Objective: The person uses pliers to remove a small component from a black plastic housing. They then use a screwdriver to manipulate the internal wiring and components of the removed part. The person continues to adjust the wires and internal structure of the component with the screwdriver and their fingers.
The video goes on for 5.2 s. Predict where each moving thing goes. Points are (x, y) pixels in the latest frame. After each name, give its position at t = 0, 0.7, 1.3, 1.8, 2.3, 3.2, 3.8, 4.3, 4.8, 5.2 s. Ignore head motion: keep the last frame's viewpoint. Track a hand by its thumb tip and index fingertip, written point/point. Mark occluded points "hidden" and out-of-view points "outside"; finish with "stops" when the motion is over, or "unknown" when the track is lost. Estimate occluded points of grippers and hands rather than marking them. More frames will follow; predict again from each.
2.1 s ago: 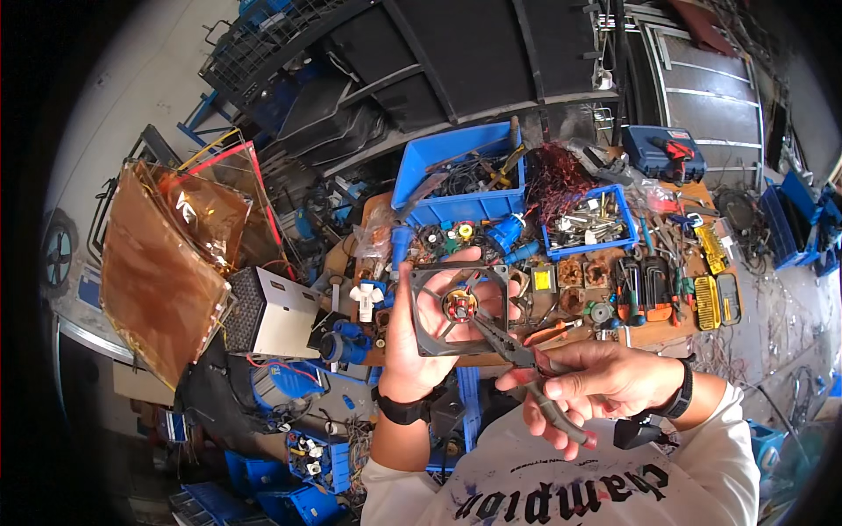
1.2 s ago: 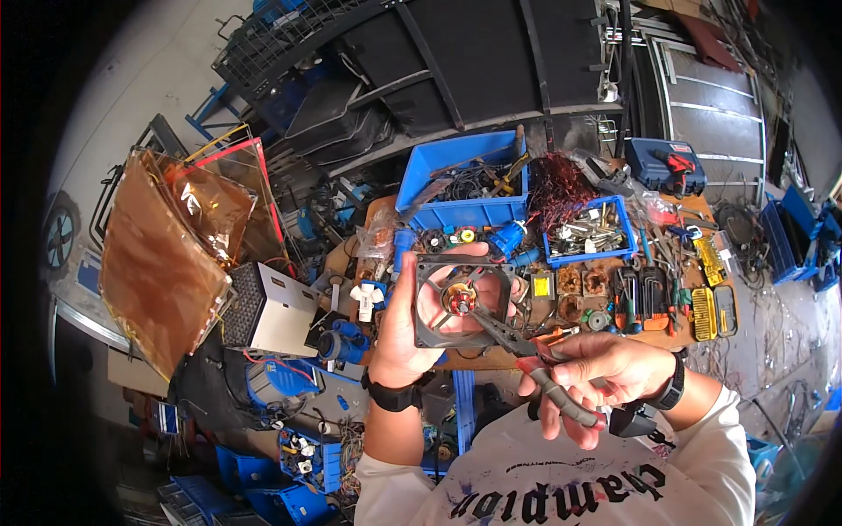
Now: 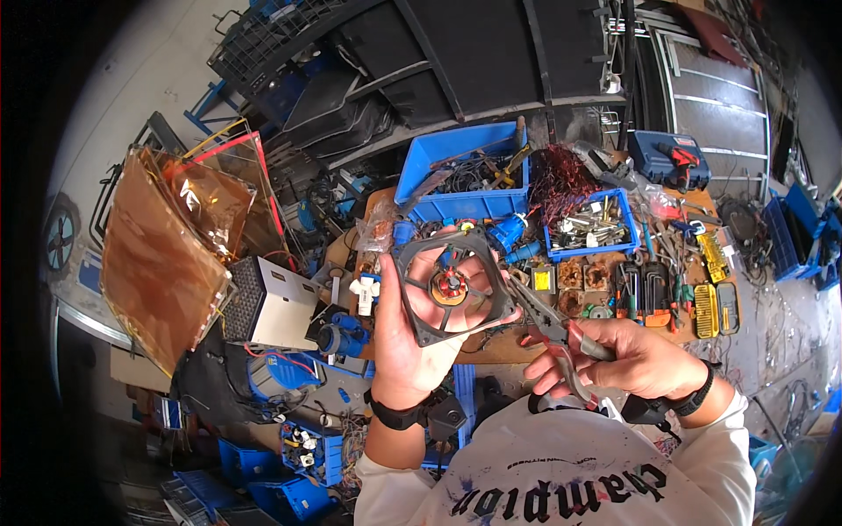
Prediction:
black square plastic fan housing: (451, 285) (455, 289) (456, 303) (460, 318) (461, 325) (367, 300) (338, 291) (324, 296) (328, 297) (333, 296)
long-nose pliers with grey and red handles: (559, 338) (556, 338) (542, 352) (534, 362) (526, 356) (410, 338) (368, 332) (359, 335) (361, 333) (373, 332)
left hand: (375, 258)/(455, 229) (376, 256)/(454, 229) (375, 279)/(452, 234) (385, 307)/(452, 253) (406, 314)/(461, 278) (331, 293)/(371, 268) (309, 283)/(340, 257) (290, 298)/(323, 271) (290, 304)/(326, 275) (294, 298)/(332, 274)
right hand: (571, 373)/(539, 348) (579, 376)/(541, 354) (572, 391)/(529, 369) (570, 408)/(520, 381) (561, 395)/(518, 372) (415, 364)/(408, 352) (367, 363)/(364, 350) (355, 358)/(360, 355) (352, 346)/(361, 363) (365, 349)/(379, 359)

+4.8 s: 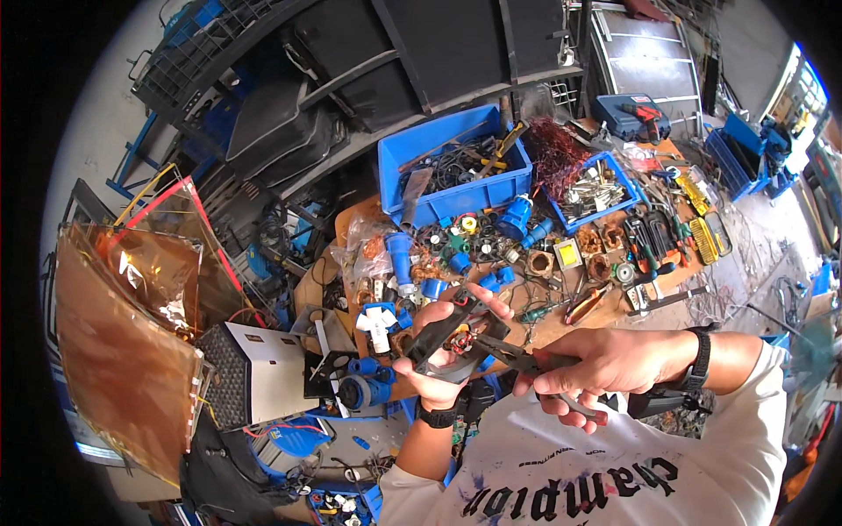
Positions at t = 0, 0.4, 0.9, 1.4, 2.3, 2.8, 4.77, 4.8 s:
black square plastic fan housing: (458, 337) (459, 333) (462, 332) (460, 330) (467, 364) (460, 360) (464, 333) (464, 334)
long-nose pliers with grey and red handles: (528, 364) (529, 357) (533, 342) (541, 345) (539, 398) (537, 393) (541, 371) (541, 370)
left hand: (387, 372)/(442, 306) (384, 360)/(447, 301) (394, 345)/(453, 289) (388, 324)/(450, 285) (376, 376)/(449, 316) (372, 369)/(443, 304) (380, 340)/(444, 278) (381, 342)/(446, 278)
right hand: (533, 385)/(537, 402) (535, 382)/(550, 386) (549, 363)/(550, 347) (565, 369)/(560, 351) (555, 430)/(554, 430) (552, 418)/(542, 429) (552, 396)/(525, 396) (553, 398)/(524, 398)

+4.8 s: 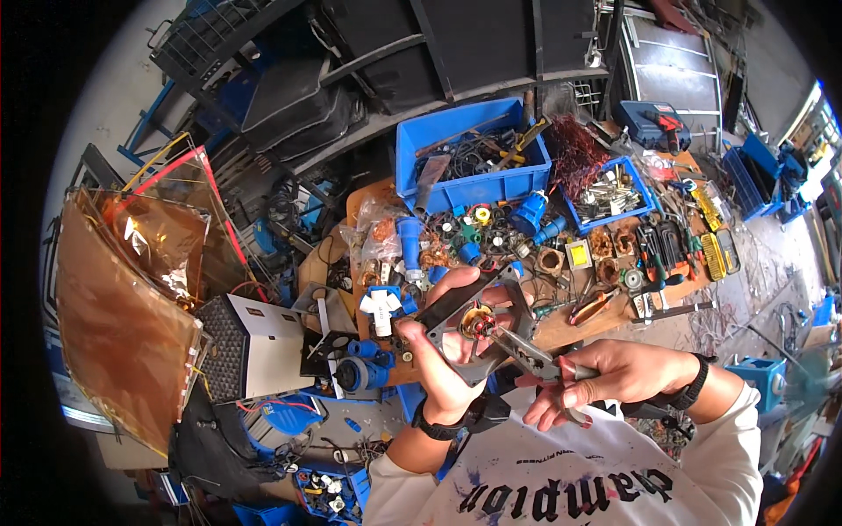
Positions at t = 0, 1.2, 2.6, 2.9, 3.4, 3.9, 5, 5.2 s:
black square plastic fan housing: (478, 325) (486, 311) (485, 322) (485, 334) (482, 341) (499, 331) (503, 331) (493, 325)
long-nose pliers with grey and red handles: (550, 368) (540, 365) (556, 374) (556, 380) (556, 384) (560, 357) (564, 374) (564, 371)
left hand: (392, 326)/(463, 266) (403, 297)/(477, 257) (432, 385)/(484, 281) (428, 410)/(487, 296) (412, 388)/(488, 295) (483, 350)/(499, 289) (447, 335)/(500, 282) (422, 321)/(480, 267)
right hand: (561, 397)/(530, 395) (549, 381)/(539, 404) (568, 393)/(526, 393) (571, 395)/(527, 408) (565, 404)/(553, 420) (568, 382)/(570, 358) (572, 404)/(568, 405) (573, 401)/(568, 399)

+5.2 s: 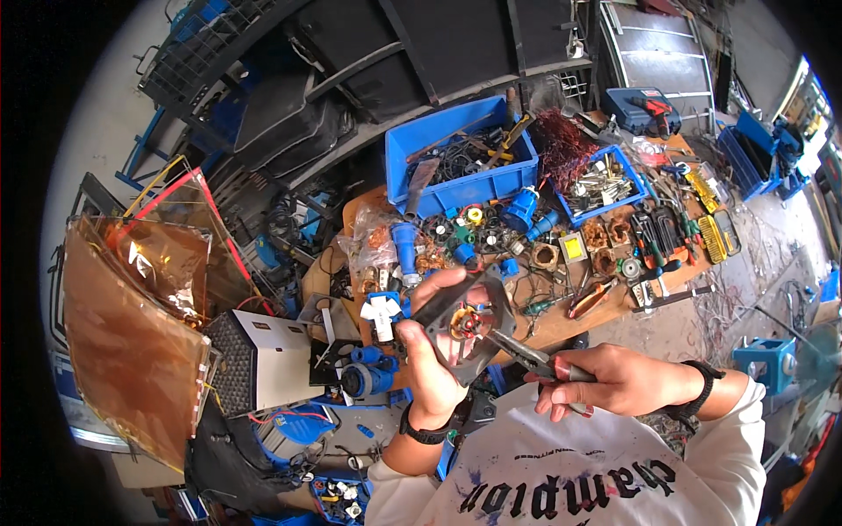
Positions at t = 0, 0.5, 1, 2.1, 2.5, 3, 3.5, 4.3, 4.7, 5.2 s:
black square plastic fan housing: (464, 325) (459, 328) (456, 341) (458, 361) (456, 362) (456, 359) (454, 357) (436, 358) stops
long-nose pliers with grey and red handles: (545, 367) (554, 363) (571, 360) (532, 370) (531, 372) (529, 374) (526, 365) (525, 377) (520, 389) (523, 386)
left hand: (392, 323)/(452, 269) (380, 310)/(451, 281) (377, 322)/(455, 291) (394, 397)/(435, 302) (404, 402)/(434, 301) (417, 400)/(430, 301) (407, 393)/(432, 302) (364, 396)/(415, 304) (377, 404)/(408, 309) (388, 411)/(424, 311)
right hand: (554, 397)/(551, 394) (565, 396)/(567, 396) (572, 393)/(548, 379) (514, 408)/(527, 398) (514, 408)/(521, 394) (510, 408)/(494, 368) (510, 399)/(510, 385) (534, 413)/(538, 407) (530, 421)/(534, 418) (531, 422)/(534, 416)

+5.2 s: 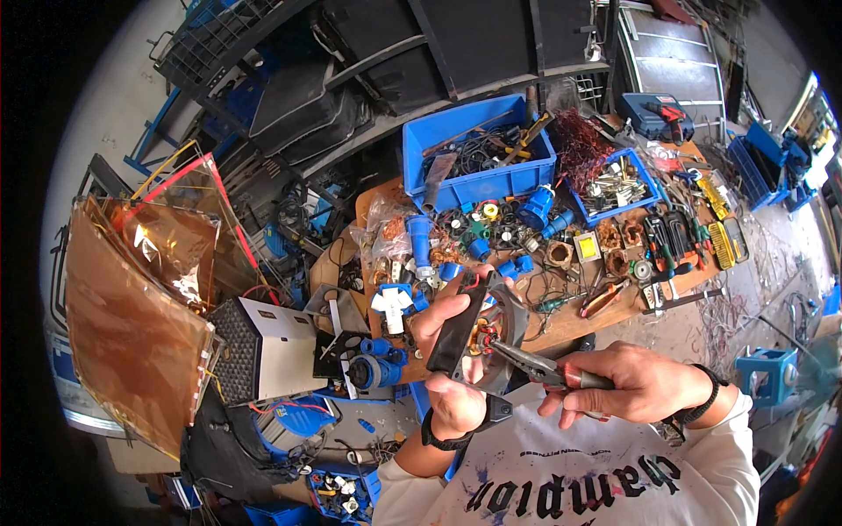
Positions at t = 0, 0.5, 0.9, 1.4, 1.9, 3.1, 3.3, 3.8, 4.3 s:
black square plastic fan housing: (479, 335) (475, 335) (474, 336) (490, 332) (496, 337) (494, 344) (495, 345) (497, 345) (481, 344)
long-nose pliers with grey and red handles: (555, 372) (554, 373) (567, 359) (566, 372) (574, 368) (566, 358) (565, 360) (565, 352) (579, 368)
left hand: (423, 393)/(459, 292) (413, 385)/(448, 287) (386, 358)/(452, 283) (395, 343)/(470, 280) (422, 370)/(476, 283) (457, 378)/(487, 293) (459, 379)/(488, 292) (456, 379)/(489, 288) (401, 361)/(472, 281)
right hand: (565, 407)/(564, 403) (564, 406)/(560, 401) (577, 386)/(571, 386) (577, 401)/(558, 402) (585, 400)/(573, 398) (581, 384)/(562, 336) (577, 383)/(572, 342) (591, 361)/(586, 335) (597, 393)/(582, 351)

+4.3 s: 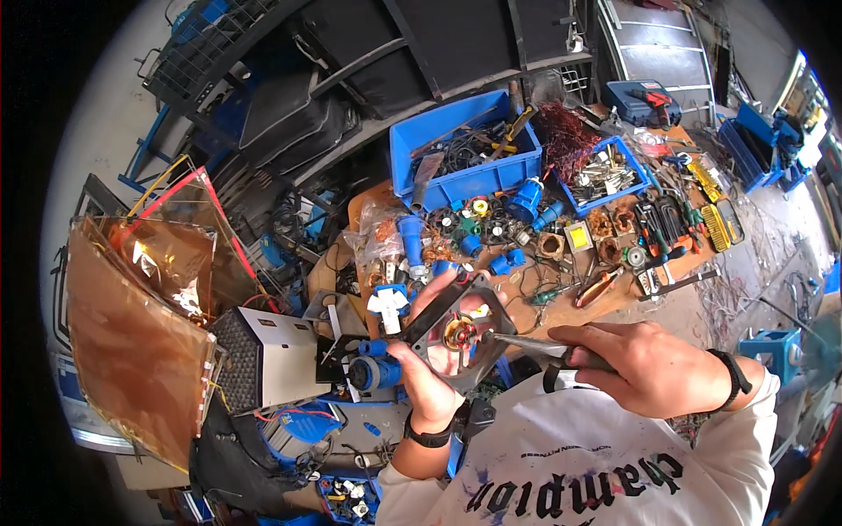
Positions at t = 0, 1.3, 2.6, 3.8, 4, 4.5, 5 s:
black square plastic fan housing: (460, 333) (471, 349) (483, 323) (458, 381) (474, 391) (487, 403) (489, 364)
long-nose pliers with grey and red handles: (563, 352) (551, 370) (562, 345) (599, 317) (574, 313) (547, 288) (543, 287)
left hand: (380, 350)/(451, 271) (371, 377)/(451, 278) (395, 333)/(462, 258) (421, 391)/(445, 382) (447, 412)/(455, 406) (469, 435)/(469, 423) (481, 379)/(481, 375)
right hand: (582, 378)/(565, 336) (575, 399)/(562, 376) (581, 374)/(572, 356) (589, 324)/(589, 323) (567, 330)/(567, 323) (544, 305)/(544, 301) (560, 308)/(555, 310)

